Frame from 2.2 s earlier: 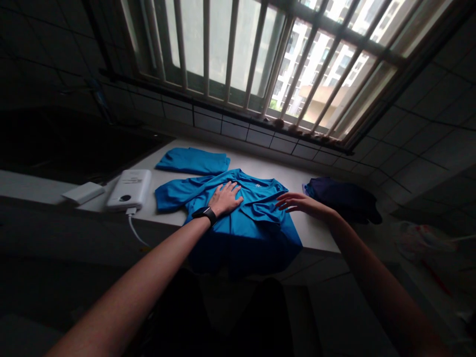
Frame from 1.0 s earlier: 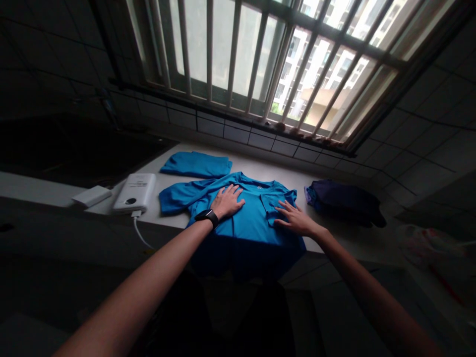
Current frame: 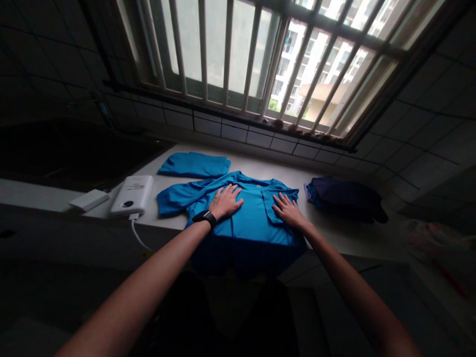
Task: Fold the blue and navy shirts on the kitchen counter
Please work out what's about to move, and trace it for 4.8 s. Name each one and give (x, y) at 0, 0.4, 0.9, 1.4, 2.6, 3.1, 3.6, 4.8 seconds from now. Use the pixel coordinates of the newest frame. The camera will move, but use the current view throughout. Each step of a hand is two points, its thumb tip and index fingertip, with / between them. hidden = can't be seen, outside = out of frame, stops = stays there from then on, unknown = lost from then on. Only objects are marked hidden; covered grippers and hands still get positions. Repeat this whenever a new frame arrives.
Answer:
left hand: (242, 200)/(242, 190) (242, 199)/(240, 189) (243, 202)/(243, 196) (183, 196)/(176, 193) (230, 206)/(230, 193) stops

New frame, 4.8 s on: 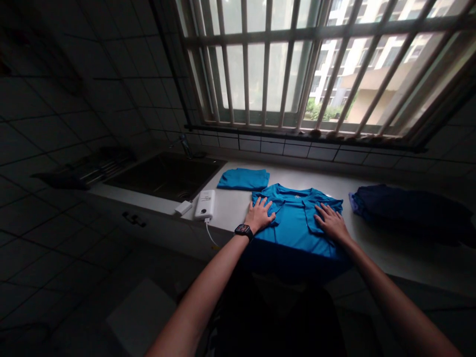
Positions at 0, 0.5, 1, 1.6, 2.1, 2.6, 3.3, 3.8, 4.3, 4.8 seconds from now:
bright blue T-shirt with white print: (293, 227) (290, 228) (289, 227) (285, 228) (289, 197) (288, 223) (286, 225) (288, 216) (296, 216) (297, 221)
left hand: (273, 214)/(271, 203) (273, 213)/(271, 202) (271, 213)/(270, 202) (260, 198)/(259, 198) (266, 151)/(266, 147) (241, 223)/(244, 222) (253, 226)/(256, 217) (261, 228)/(262, 218) (285, 246)/(288, 230) (252, 242)/(270, 237)
right hand: (315, 215)/(314, 206) (314, 215)/(313, 206) (313, 214)/(312, 206) (319, 205)/(318, 202) (340, 157)/(337, 154) (345, 258)/(338, 253) (327, 245)/(324, 232) (308, 238)/(308, 228) (327, 216)/(317, 211) (315, 265)/(300, 254)

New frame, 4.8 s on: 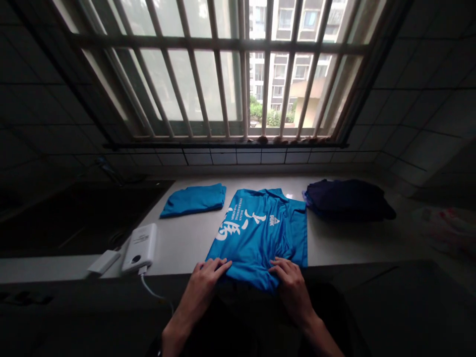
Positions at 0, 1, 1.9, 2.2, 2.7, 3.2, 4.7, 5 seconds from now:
bright blue T-shirt with white print: (259, 236) (265, 228) (254, 248) (266, 230) (273, 230) (204, 188) (191, 199) (191, 199)
left hand: (211, 278)/(234, 263) (245, 240)/(245, 228) (215, 266)/(229, 257) (243, 215)/(240, 202) (262, 223)/(259, 212) (190, 182)/(183, 181) (249, 242)/(249, 240) (250, 243)/(250, 241)
right hand: (284, 281)/(267, 274) (287, 229)/(288, 214) (270, 278)/(259, 274) (287, 225)/(285, 220) (288, 225)/(287, 217) (288, 227)/(287, 219) (292, 219)/(287, 220) (326, 191)/(326, 184)

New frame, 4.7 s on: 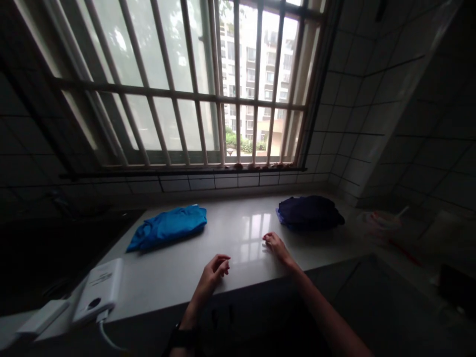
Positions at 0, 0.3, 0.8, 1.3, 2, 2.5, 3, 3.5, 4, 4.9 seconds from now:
navy T-shirt with patterned shoulders: (310, 210) (310, 211) (301, 206) (241, 215) (232, 267) (250, 258) (258, 259) (250, 278) (250, 280) (235, 286)
left hand: (229, 262)/(229, 261) (230, 262)/(230, 262) (231, 263)/(231, 263) (228, 260)/(221, 244) (211, 256)/(223, 253) (225, 258)/(218, 247) (235, 265)/(230, 263) (221, 257)/(216, 259) (223, 257)/(218, 261) (185, 250)/(185, 244)
right hand: (268, 235)/(264, 237) (293, 206)/(293, 201) (299, 186)/(297, 188) (260, 193)/(260, 193) (258, 259)/(251, 255) (278, 233)/(279, 241) (269, 243)/(265, 245) unknown

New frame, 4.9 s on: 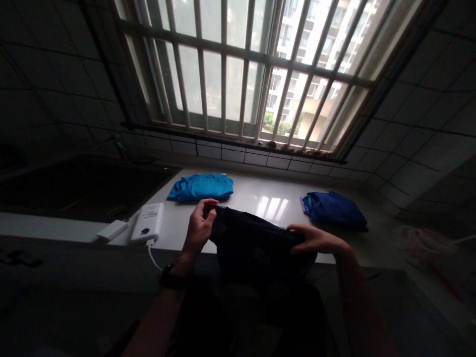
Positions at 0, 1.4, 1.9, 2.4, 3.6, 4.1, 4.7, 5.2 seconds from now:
navy T-shirt with patterned shoulders: (259, 253) (251, 239) stops
left hand: (217, 209)/(216, 205) (227, 216)/(220, 213) (235, 217)/(232, 208) (235, 216)/(232, 204) (239, 214)/(236, 205) stops
right hand: (292, 245)/(286, 234) (278, 220)/(278, 208) (277, 217)/(281, 209) (277, 216)/(280, 208) (279, 216)/(283, 208) (279, 216)/(283, 208) (279, 216)/(283, 208) (296, 219)/(295, 212)

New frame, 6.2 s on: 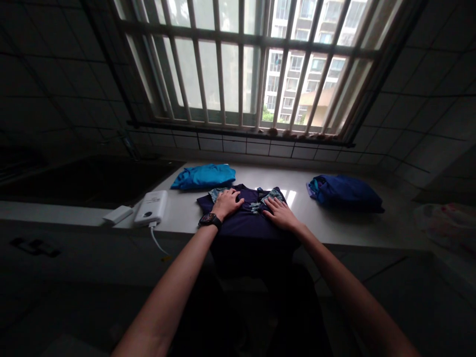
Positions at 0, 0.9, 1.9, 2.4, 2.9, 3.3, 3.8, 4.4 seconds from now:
navy T-shirt with patterned shoulders: (252, 222) (246, 227) (250, 229) (251, 228) (250, 228) (252, 228) (253, 227) (260, 201)
left hand: (243, 199)/(241, 194) (216, 196)/(209, 194) (220, 202)/(221, 197) (234, 210)/(235, 197) (220, 193)/(216, 186) (244, 204)/(246, 196) (234, 200)/(230, 194) (242, 156)/(238, 154)
right hand: (262, 212)/(263, 200) (264, 211)/(263, 201) (260, 210)/(263, 201) (261, 209)/(261, 202) (261, 209)/(262, 201) (261, 209)/(262, 201) (278, 202)/(279, 196) (292, 162)/(292, 157)

